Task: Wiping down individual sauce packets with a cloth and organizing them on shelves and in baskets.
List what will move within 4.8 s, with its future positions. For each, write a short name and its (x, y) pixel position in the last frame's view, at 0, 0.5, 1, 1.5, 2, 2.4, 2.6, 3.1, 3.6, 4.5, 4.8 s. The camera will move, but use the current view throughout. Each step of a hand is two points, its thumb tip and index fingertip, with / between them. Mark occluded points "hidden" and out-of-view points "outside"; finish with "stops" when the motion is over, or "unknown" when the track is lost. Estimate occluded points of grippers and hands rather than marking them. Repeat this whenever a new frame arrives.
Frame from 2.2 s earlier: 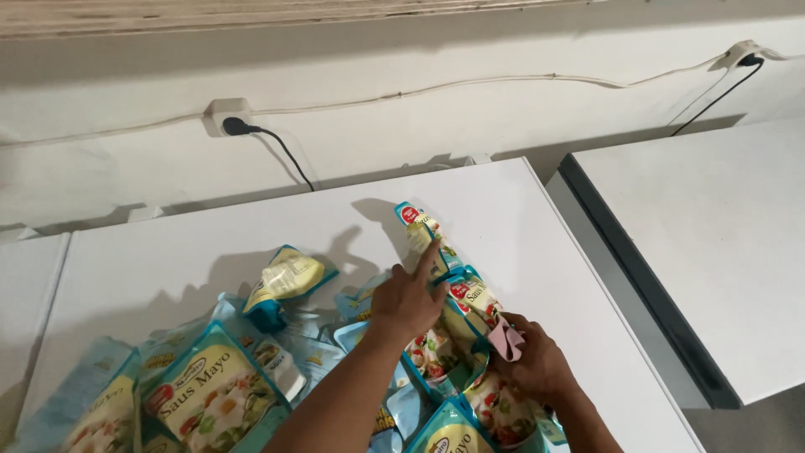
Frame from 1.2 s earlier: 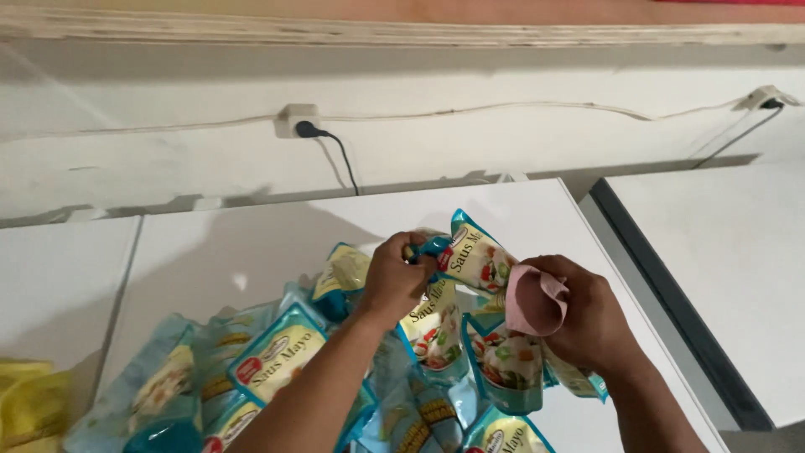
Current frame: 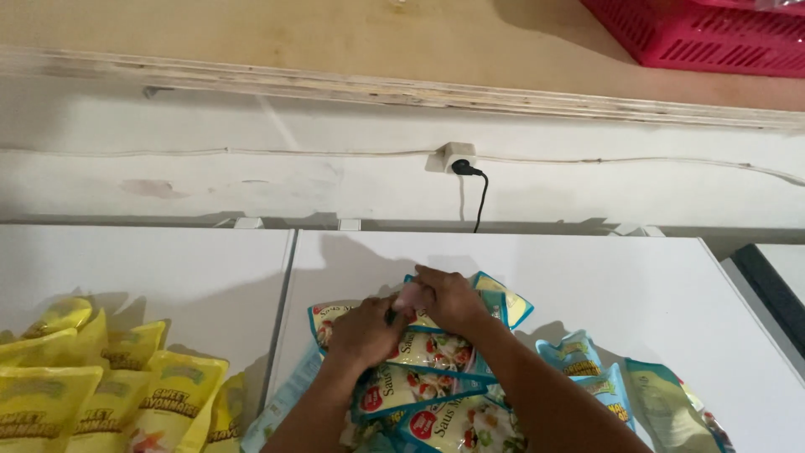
pink cloth: (409, 299) (475, 286) (562, 328) (648, 371) (634, 338) (453, 383) (465, 344) (469, 319) (445, 270) (353, 434) (413, 380)
bunch of teal mayo pouches: (421, 359) (428, 349) (398, 336) (373, 317) stops
teal Saus Mayo pouch: hidden hidden hidden outside outside (371, 414) (380, 423) (388, 383) (396, 400) (353, 351) (382, 362)
teal Saus Mayo pouch: (673, 409) (673, 409) (673, 409) (662, 415) (753, 415) (517, 442) outside stops
left hand: (408, 311)/(395, 301) (449, 321)/(434, 314) (528, 351)/(514, 336) outside outside (346, 364)/(360, 360) (365, 360)/(380, 357) (402, 383)/(419, 360) (398, 386)/(415, 372) (328, 309)/(376, 311) (365, 298)/(410, 299)
right hand: (419, 292)/(414, 279) (490, 282)/(484, 278) (575, 333)/(570, 337) (632, 385)/(634, 378) (616, 343)/(614, 327) (460, 399)/(454, 388) (458, 346)/(456, 328) (460, 310)/(457, 294) (461, 271)/(456, 244) (348, 444)/(342, 388) (412, 306)/(403, 285)

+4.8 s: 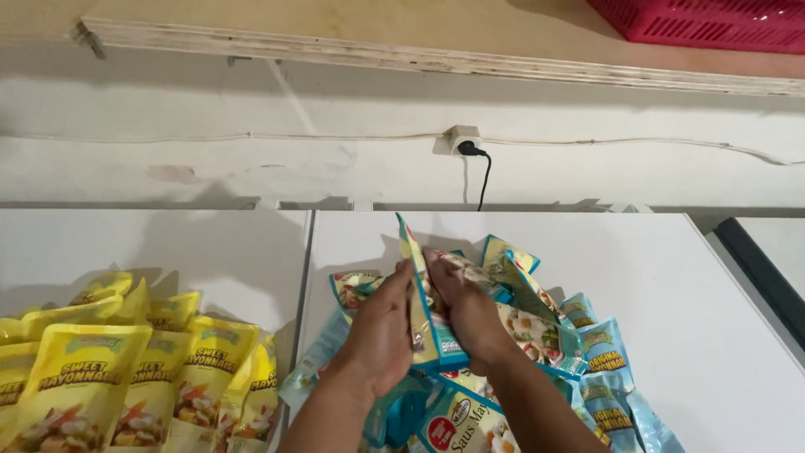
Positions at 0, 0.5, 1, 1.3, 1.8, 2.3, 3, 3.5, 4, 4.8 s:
pink cloth: (443, 331) (499, 282) (425, 327) (438, 334) (482, 333) (443, 360) (524, 344) (538, 126) (529, 154) (530, 154)
teal Saus Mayo pouch: (425, 302) (440, 310) (410, 289) (412, 290) (415, 291) (418, 285) (535, 204) outside outside outside
left hand: (397, 261)/(433, 266) (426, 303)/(443, 310) (385, 280)/(408, 300) (405, 279)/(419, 286) (412, 280)/(425, 277) (426, 275)/(429, 266) (550, 203)/(540, 189) outside outside (479, 20)/outside
right hand: (433, 274)/(422, 258) (490, 280)/(474, 271) (442, 364)/(410, 321) (438, 336)/(424, 300) (459, 311)/(452, 306) (463, 337)/(465, 306) (576, 282)/(548, 279) (588, 72)/(572, 49) (515, 84)/(496, 70) (523, 72)/(502, 63)

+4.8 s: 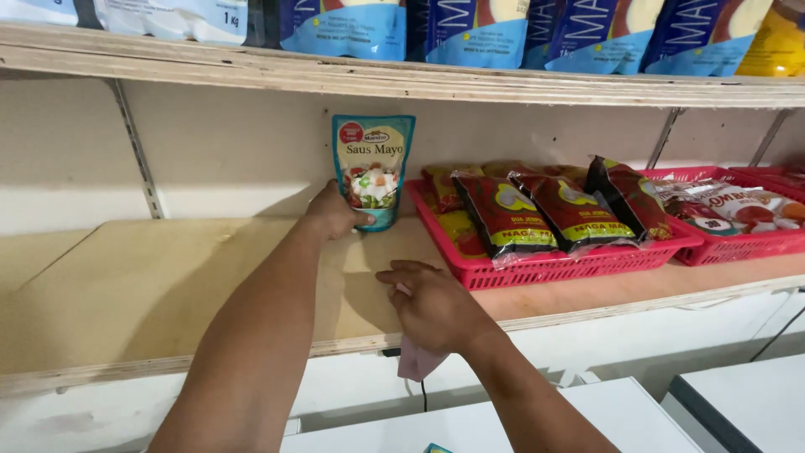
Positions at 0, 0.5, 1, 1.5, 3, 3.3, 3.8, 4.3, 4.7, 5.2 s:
pink cloth: (419, 361) (418, 361) (418, 351) hidden outside outside outside outside outside outside
left hand: (375, 221)/(359, 190) (380, 216)/(349, 194) (381, 237)/(357, 226) (389, 448)/(381, 397) outside outside outside outside outside outside
right hand: (397, 290)/(383, 278) (396, 290)/(383, 278) (394, 286)/(383, 274) (407, 432)/(391, 393) outside outside outside outside outside outside

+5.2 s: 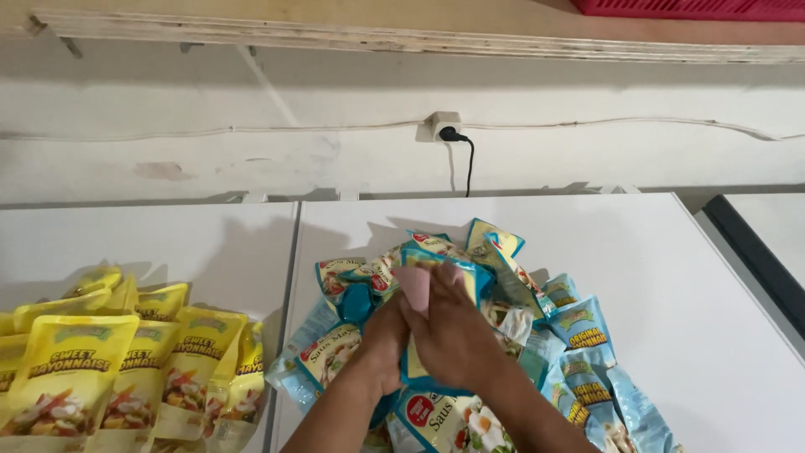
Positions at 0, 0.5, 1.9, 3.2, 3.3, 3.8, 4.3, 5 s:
pink cloth: (415, 287) (441, 344) (473, 267) (563, 265) (587, 167) (502, 30) (477, 34) (488, 20)
teal Saus Mayo pouch: (438, 315) (410, 298) (450, 326) (529, 203) (539, 130) outside outside outside
left hand: (409, 284)/(440, 287) (383, 262)/(415, 272) (437, 276)/(469, 253) (517, 112)/(513, 141) (531, 20)/(526, 52) outside outside (484, 10)/outside
right hand: (408, 308)/(413, 281) (438, 356)/(429, 286) (462, 295)/(449, 249) (571, 222)/(526, 251) (575, 164)/(537, 199) (528, 53)/outside (496, 62)/(495, 13) (501, 49)/(495, 17)

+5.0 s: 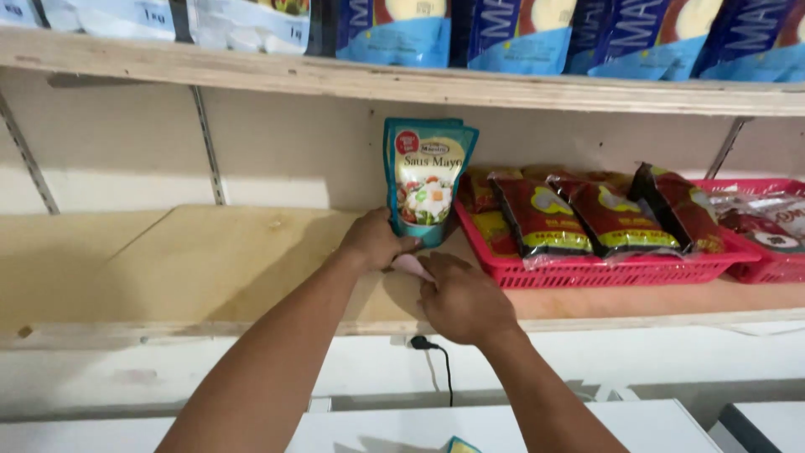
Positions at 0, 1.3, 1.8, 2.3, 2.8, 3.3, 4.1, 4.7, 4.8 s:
pink cloth: (413, 267) outside outside outside outside outside outside outside outside
teal Saus Mayo pouch: (428, 185) (440, 132) stops
left hand: (419, 243)/(404, 228) outside outside outside outside outside outside outside outside
right hand: (424, 291)/(420, 261) outside outside outside outside outside outside outside outside

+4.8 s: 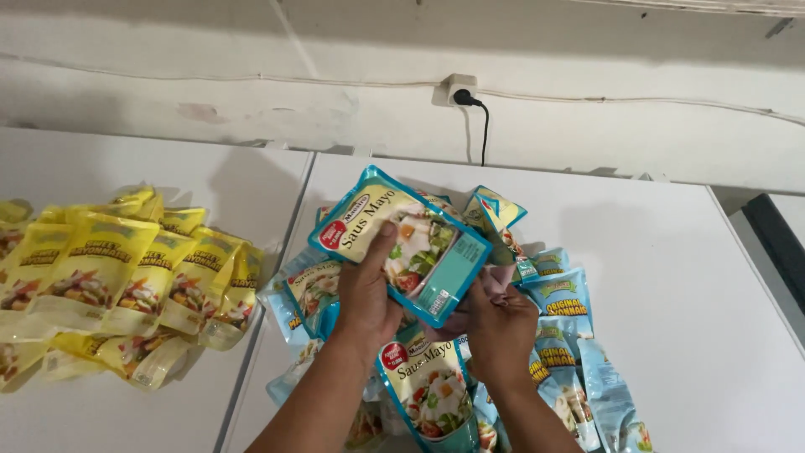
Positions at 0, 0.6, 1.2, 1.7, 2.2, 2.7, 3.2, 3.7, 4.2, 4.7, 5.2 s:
pink cloth: (488, 289) (496, 293) (465, 321) (461, 254) (456, 41) (471, 71) (477, 100) (472, 94) (454, 261) (490, 290) (480, 305)
teal Saus Mayo pouch: (402, 245) (409, 225) (425, 220) (485, 108) outside outside outside outside outside hidden hidden
teal Saus Mayo pouch: hidden hidden hidden hidden hidden hidden hidden hidden (412, 254) (434, 260) (429, 295)
left hand: (394, 228)/(397, 214) (412, 218)/(403, 200) (425, 196)/(431, 187) (482, 16)/(500, 39) outside outside outside outside (399, 275)/(399, 245) (412, 254)/(406, 254) (422, 268)/(415, 261)
right hand: (470, 276)/(464, 279) (470, 271)/(473, 282) (490, 270)/(468, 268) (515, 187)/(510, 192) outside (490, 8)/outside (480, 5)/outside (487, 5)/outside (471, 232)/(463, 216) (564, 265)/(527, 248) (481, 268)/(477, 253)

